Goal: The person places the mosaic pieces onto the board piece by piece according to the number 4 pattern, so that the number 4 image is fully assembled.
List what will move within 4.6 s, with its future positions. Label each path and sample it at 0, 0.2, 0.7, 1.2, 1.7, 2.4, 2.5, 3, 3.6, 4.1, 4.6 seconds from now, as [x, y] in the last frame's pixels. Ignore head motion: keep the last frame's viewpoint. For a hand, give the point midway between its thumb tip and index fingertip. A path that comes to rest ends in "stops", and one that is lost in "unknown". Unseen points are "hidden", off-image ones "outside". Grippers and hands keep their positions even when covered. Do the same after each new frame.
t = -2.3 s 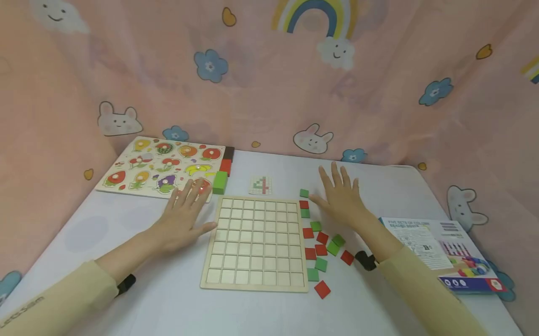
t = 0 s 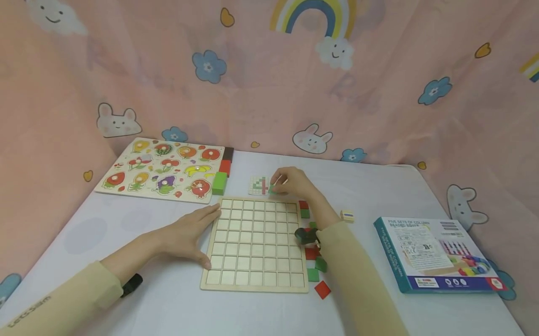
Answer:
pale green square tile: [273, 189] [270, 197] [270, 205] stops
pale green square tile: [305, 214] [305, 214] [305, 214] [305, 214] [305, 214] [305, 214] [305, 214] [305, 214] [303, 206] [274, 206] [261, 213]
right hand: [274, 188] [273, 194] [270, 202] [270, 203] [288, 193] [307, 212] [308, 214] [308, 215] [305, 203] [276, 202] [261, 210]

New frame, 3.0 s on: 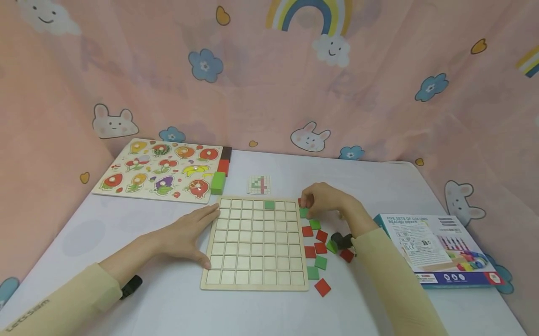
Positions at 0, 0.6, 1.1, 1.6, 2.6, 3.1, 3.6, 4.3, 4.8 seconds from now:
pale green square tile: [304, 213] [302, 204] [273, 205] [260, 212] stops
right hand: [307, 214] [304, 202] [275, 201] [260, 209] [257, 212] [268, 202] [302, 206] [316, 223] [315, 224]

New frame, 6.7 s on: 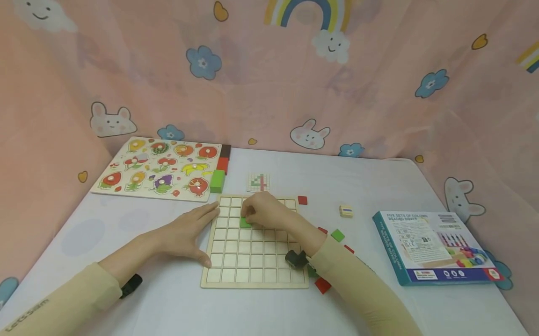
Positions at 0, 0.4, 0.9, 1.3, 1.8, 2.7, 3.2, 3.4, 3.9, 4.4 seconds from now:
bright green square tile: [338, 235] [338, 235] [338, 235] [338, 235] [338, 234] [302, 207] [251, 213] [240, 221] [233, 231] [232, 233]
right hand: [245, 221] [256, 215] [311, 209] [334, 230] [338, 238] [302, 208] [251, 211] [239, 218] [231, 230] [232, 232]

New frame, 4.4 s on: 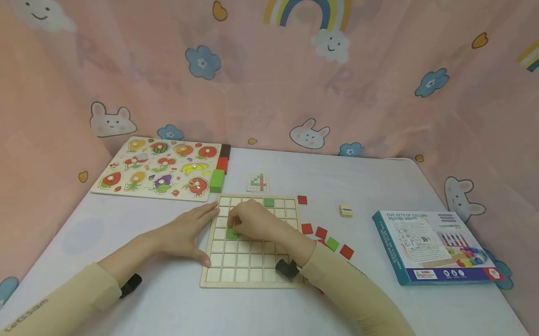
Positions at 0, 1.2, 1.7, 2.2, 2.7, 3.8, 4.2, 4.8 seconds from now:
pale green square tile: [320, 260] [320, 260] [320, 260] [320, 260] [321, 257] [235, 237] [230, 245] [230, 246]
right hand: [231, 232] [289, 215] [328, 238] [320, 262] [322, 260] [235, 235] [229, 243] [230, 246]

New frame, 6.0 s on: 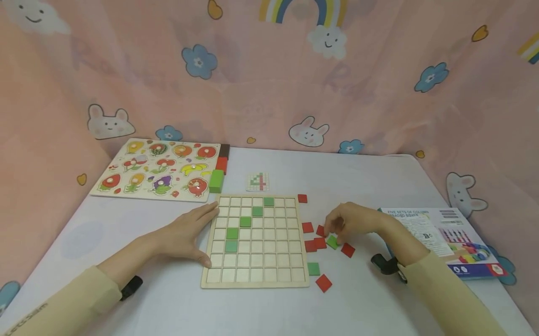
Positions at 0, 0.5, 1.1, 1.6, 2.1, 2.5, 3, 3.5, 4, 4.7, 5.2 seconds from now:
bright green square tile: [333, 242] [333, 243] [333, 242] [313, 229] [258, 233] [244, 243] stops
right hand: [332, 240] [333, 243] [334, 245] [314, 228] [257, 231] [243, 241] [243, 244] [245, 242] [286, 238] [314, 269] [315, 268]

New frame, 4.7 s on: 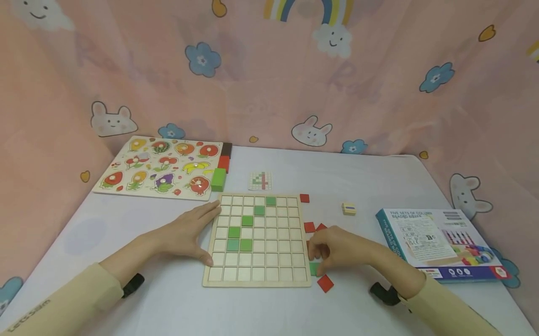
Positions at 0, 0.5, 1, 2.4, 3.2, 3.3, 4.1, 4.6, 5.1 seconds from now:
pale green square tile: [314, 269] [315, 266] [306, 252] [259, 246] stops
red square tile: [305, 198] [305, 198] [305, 198] [305, 198] [305, 198] [305, 198] [304, 198] [304, 193] [282, 200]
right hand: [316, 269] [317, 269] [308, 256] [260, 244] [266, 231] [277, 215] [305, 198] [305, 190] [282, 199]

